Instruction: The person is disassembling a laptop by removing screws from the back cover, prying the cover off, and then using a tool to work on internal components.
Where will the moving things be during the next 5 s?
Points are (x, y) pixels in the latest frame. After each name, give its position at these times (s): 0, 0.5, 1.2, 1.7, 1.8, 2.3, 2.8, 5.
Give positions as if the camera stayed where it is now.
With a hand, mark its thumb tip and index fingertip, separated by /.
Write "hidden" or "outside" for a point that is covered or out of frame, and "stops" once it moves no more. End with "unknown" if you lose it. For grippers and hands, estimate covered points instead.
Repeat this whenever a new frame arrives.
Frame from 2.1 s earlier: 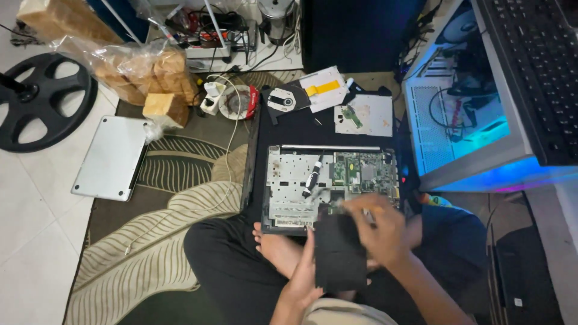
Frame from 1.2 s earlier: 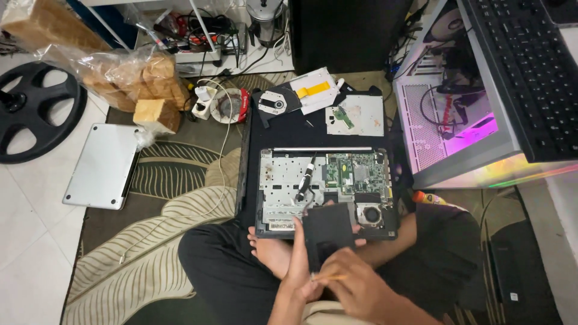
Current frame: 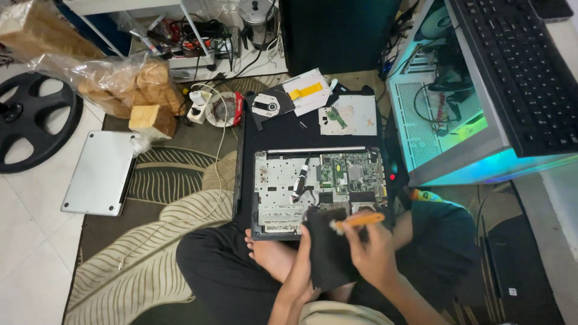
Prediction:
black laptop battery: (331, 249) (315, 229) (303, 204) (331, 229) (332, 229) (335, 238) (322, 228) (310, 215)
small orange brush: (359, 221) (368, 218) (365, 231) (346, 222) (340, 232) (350, 217) (352, 233) (320, 220)
left hand: (307, 227)/(337, 223) (283, 209)/(312, 200) (271, 188)/(292, 180) (296, 206)/(287, 217) (299, 212)/(339, 216) (306, 219)/(337, 227) (302, 218)/(334, 216) (265, 237)/(249, 232)
right hand: (350, 223)/(352, 218) (355, 222)/(356, 220) (344, 227)/(346, 234) (330, 220)/(323, 227) (326, 226)/(320, 234) (332, 213)/(331, 219) (350, 232)/(343, 236) (310, 213)/(305, 220)

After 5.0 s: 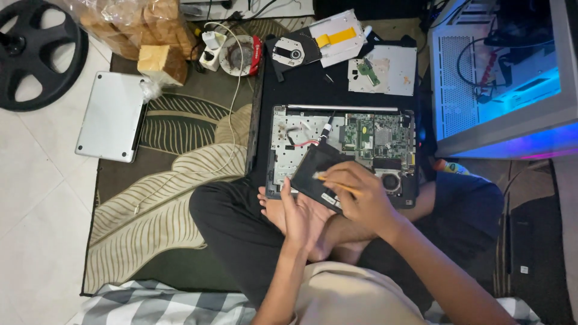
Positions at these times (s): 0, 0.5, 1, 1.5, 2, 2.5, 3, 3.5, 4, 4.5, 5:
black laptop battery: (323, 177) (297, 162) (327, 163) (336, 172) (312, 181) (344, 188) (341, 202) (322, 204) (318, 201) (313, 198) (303, 184)
small orange brush: (339, 184) (361, 191) (376, 177) (341, 194) (473, 160) (379, 173) (361, 183) (382, 167) (391, 171) (379, 187) (385, 200)
left hand: (276, 196)/(260, 190) (262, 160)/(287, 152) (281, 171)/(294, 164) (293, 178)/(328, 159) (278, 186)/(319, 180) (312, 190)/(343, 182) (351, 208)/(354, 210) (312, 190)/(308, 172) (307, 186)/(298, 168) (302, 184)/(297, 168) (286, 175)/(283, 168)
right hand: (329, 176)/(323, 183) (348, 188)/(346, 193) (356, 175)/(354, 177) (340, 188)/(339, 193) (457, 158)/(447, 154) (361, 177)/(354, 177) (342, 183)/(337, 182) (364, 175)/(357, 173) (363, 179)/(356, 176) (358, 196)/(350, 196) (363, 207)/(355, 205)

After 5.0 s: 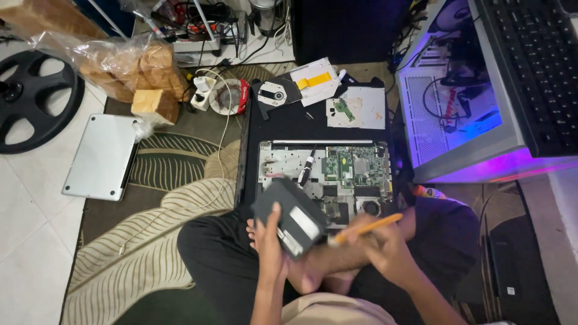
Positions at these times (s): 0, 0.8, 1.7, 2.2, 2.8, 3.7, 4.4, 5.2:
black laptop battery: (291, 216) (306, 210) (335, 233) (329, 228) (329, 229) (330, 232) (315, 220) (295, 232)
small orange brush: (368, 227) (365, 231) (371, 196) (356, 215) (371, 208) (347, 208) (389, 207) (332, 258)
left hand: (274, 208)/(271, 201) (314, 222)/(291, 193) (332, 239)/(321, 239) (328, 233)/(313, 237) (325, 233)/(312, 236) (327, 237)/(314, 237) (302, 222)/(294, 221) (307, 229)/(317, 228)
right hand: (348, 235)/(340, 233) (343, 233)/(337, 227) (354, 194)/(352, 194) (340, 214)/(338, 212) (356, 207)/(355, 204) (336, 207)/(332, 205) (364, 205)/(365, 204) (318, 255)/(316, 261)

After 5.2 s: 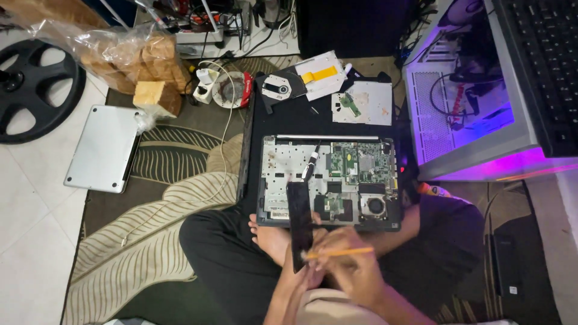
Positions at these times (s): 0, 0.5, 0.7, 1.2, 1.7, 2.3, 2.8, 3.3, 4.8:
black laptop battery: (300, 226) (311, 218) (312, 226) (363, 228) (364, 198) (294, 112) (280, 115) (281, 115) (285, 114)
small orange brush: (339, 253) (334, 265) (376, 223) (412, 222) (416, 192) (305, 102) (276, 81) (277, 71) (439, 198)
black and white screwdriver: (310, 166) (310, 166) (310, 166) (310, 166) (310, 166) (310, 166) (310, 166) (310, 166) (293, 159)
left hand: (312, 223)/(322, 222) (300, 208)/(308, 218) (298, 215)/(295, 208) (336, 232)/(348, 222) (272, 221)/(283, 217) (264, 232)/(274, 242) (260, 231)/(269, 242) (254, 231)/(263, 243) (292, 164)/(294, 162)
right hand: (324, 250)/(322, 255) (319, 274)/(317, 271) (366, 234)/(362, 242) (381, 234)/(399, 240) (387, 202)/(402, 206) (313, 114)/(313, 114) (288, 106)/(286, 100) (285, 97)/(285, 88) (442, 189)/(423, 199)

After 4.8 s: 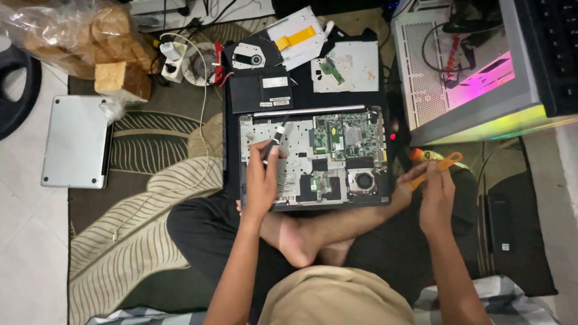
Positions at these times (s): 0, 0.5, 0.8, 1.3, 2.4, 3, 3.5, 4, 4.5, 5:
small orange brush: (432, 172) (416, 161) (397, 171) (390, 170) (290, 133) stops
black and white screwdriver: (273, 144) (267, 141) (270, 140) (270, 140) (260, 195) (317, 207) (311, 184) (301, 195) (294, 208) (293, 201)
left hand: (272, 149)/(274, 147) (263, 150)/(276, 144) (265, 149)/(278, 143) (265, 149)/(279, 144) (264, 208)/(263, 189) (285, 226)/(293, 220) (275, 205)/(282, 201) (274, 204)/(285, 204) (276, 203)/(281, 212) (273, 206)/(276, 191)
right hand: (434, 163)/(415, 174) (405, 166)/(402, 166) (390, 174)/(390, 166) (389, 174)/(383, 162) (308, 153)/(320, 129) (325, 208)/(316, 197) (306, 197)/(324, 168) (295, 203)/(302, 189) (295, 216)/(282, 214) (285, 217)/(281, 212)

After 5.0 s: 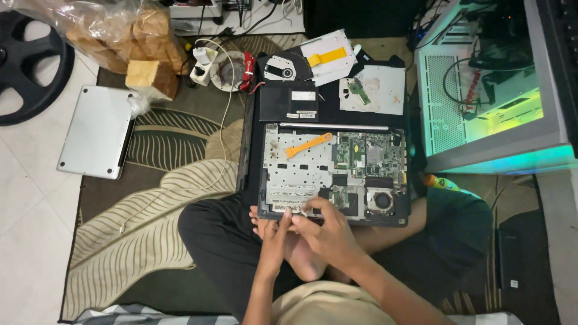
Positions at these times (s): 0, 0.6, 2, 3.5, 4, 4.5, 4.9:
black and white screwdriver: (310, 210) (314, 207) (315, 208) (453, 224) (453, 221) (316, 182) (302, 181)
left hand: (289, 213)/(292, 199) (289, 213)/(284, 230) (274, 223)/(275, 236) (326, 108)/(323, 106) (306, 131)/(301, 127) (269, 219)/(255, 211) (275, 208)/(259, 194)
right hand: (300, 226)/(299, 220) (303, 220)/(305, 212) (311, 217)/(317, 199) (440, 226)/(479, 218) (441, 220)/(480, 214) (334, 194)/(323, 177) (310, 190)/(306, 176)

